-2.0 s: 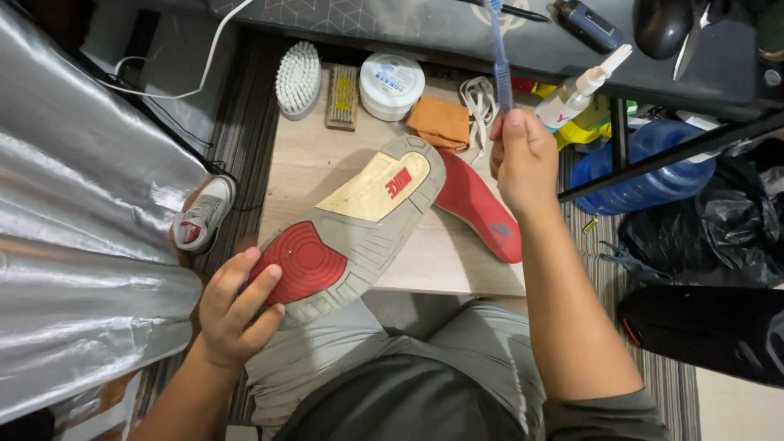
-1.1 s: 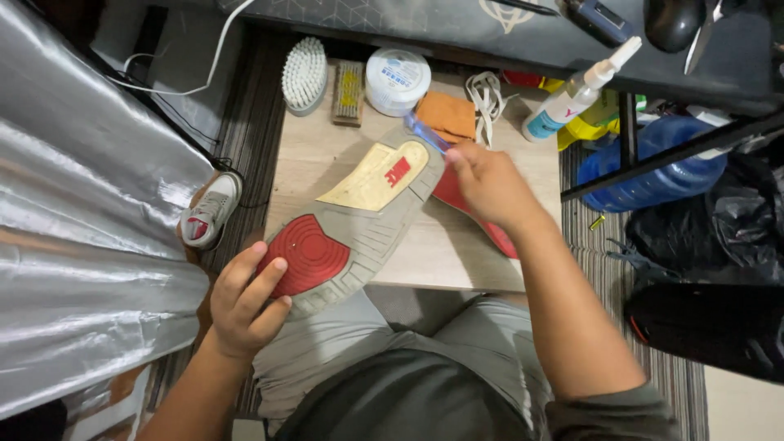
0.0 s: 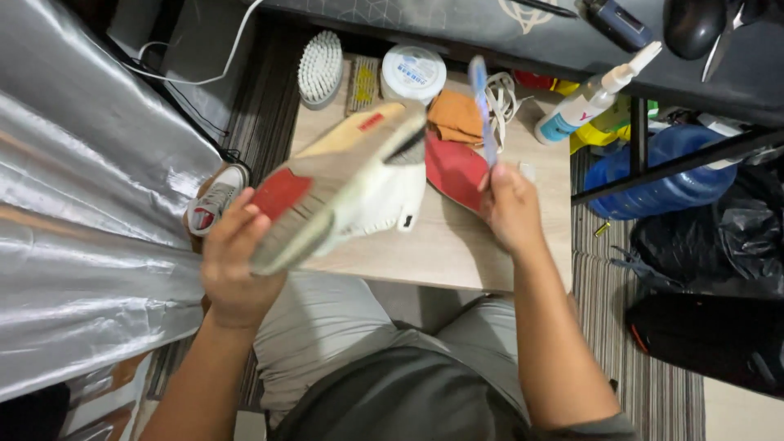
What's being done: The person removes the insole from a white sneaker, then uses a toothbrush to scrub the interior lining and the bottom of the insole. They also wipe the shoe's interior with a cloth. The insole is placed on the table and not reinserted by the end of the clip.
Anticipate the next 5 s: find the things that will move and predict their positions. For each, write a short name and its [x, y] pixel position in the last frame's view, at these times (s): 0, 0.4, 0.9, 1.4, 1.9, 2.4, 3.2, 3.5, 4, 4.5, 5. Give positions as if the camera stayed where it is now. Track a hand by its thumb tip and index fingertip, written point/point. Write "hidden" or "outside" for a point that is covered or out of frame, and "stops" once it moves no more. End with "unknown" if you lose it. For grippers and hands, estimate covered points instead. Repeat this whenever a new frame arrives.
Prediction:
white sneaker with red tongue: [343, 184] [263, 134] [262, 184] [268, 190] [241, 193] [229, 199] [217, 202] [197, 197] [145, 206] [28, 212] [78, 216]
purple toothbrush: [485, 116] [474, 179] [498, 205] [478, 202] [476, 186] [469, 188] stops
orange cloth: [456, 116] [456, 116] [456, 116] [456, 116] [456, 116] [451, 115] [498, 170] [470, 253] [327, 228] [333, 234] [392, 189]
left hand: [283, 241]/[271, 219] [235, 211]/[183, 202] [224, 236]/[202, 221] [228, 241]/[219, 232] [207, 247]/[195, 219] [196, 255]/[183, 229] [185, 261]/[172, 238] [164, 260]/[152, 235] [113, 278]/[105, 245] [95, 322]/[27, 325] [46, 307]/[43, 265]
right hand: [501, 167]/[479, 185] [486, 224]/[472, 224] [532, 246]/[524, 241] [529, 225]/[523, 223] [500, 217]/[522, 206] [466, 140]/[455, 122] [503, 192]/[509, 184] [457, 278]/[486, 255] [337, 265]/[336, 241] [352, 268]/[312, 240] [399, 233]/[398, 204]

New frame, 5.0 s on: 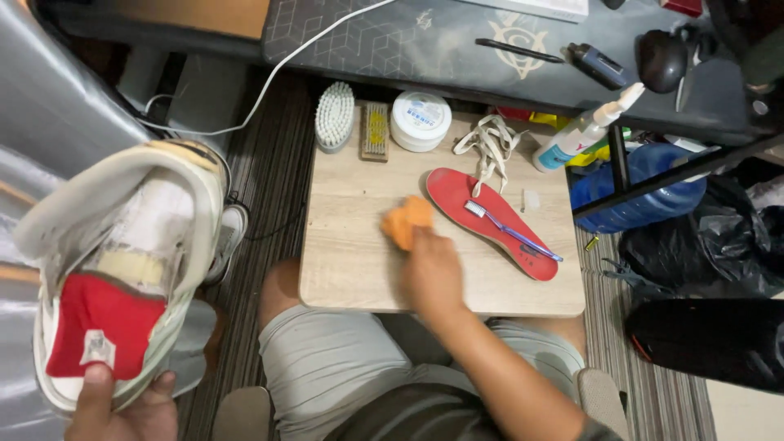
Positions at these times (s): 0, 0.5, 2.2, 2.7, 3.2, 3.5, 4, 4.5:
white sneaker with red tongue: [122, 272] [130, 278] hidden hidden hidden [217, 242] [265, 246] [290, 244]
orange cloth: [408, 222] [323, 196] [389, 256] [546, 284] [316, 297] [312, 318] [407, 261] [418, 262]
left hand: [98, 367]/[86, 325] [155, 379]/[112, 394] unknown
right hand: [418, 264]/[415, 237] [347, 226]/[331, 201] [396, 283]/[387, 268] [551, 318]/[548, 289] [339, 323]/[330, 316] [347, 332]/[320, 307] [442, 279]/[422, 266] [515, 247]/[523, 216]

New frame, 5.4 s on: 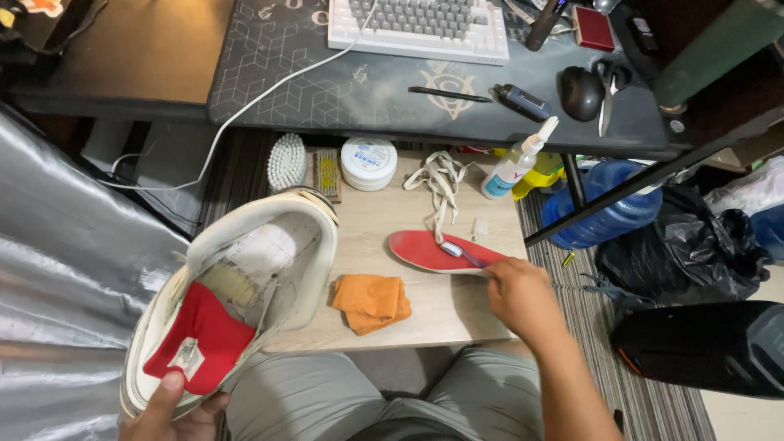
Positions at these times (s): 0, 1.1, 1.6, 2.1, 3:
white sneaker with red tongue: [233, 300] [186, 318] [222, 313] [254, 296] [312, 303]
purple toothbrush: [468, 257] [352, 157] [358, 157] [420, 258] [506, 260]
orange cloth: [370, 303] [370, 303] [370, 303] [370, 303] [475, 258]
red insole: [446, 252] [349, 160] [337, 160] stops
left hand: [180, 373]/[169, 338] [139, 399]/[138, 374] [178, 383]/[180, 364] [212, 352]/[203, 327] [253, 332]/[247, 304]
right hand: [496, 285]/[488, 273] [384, 179]/[375, 171] [379, 196]/[374, 175] [417, 284]/[425, 254] [491, 276]/[486, 254]

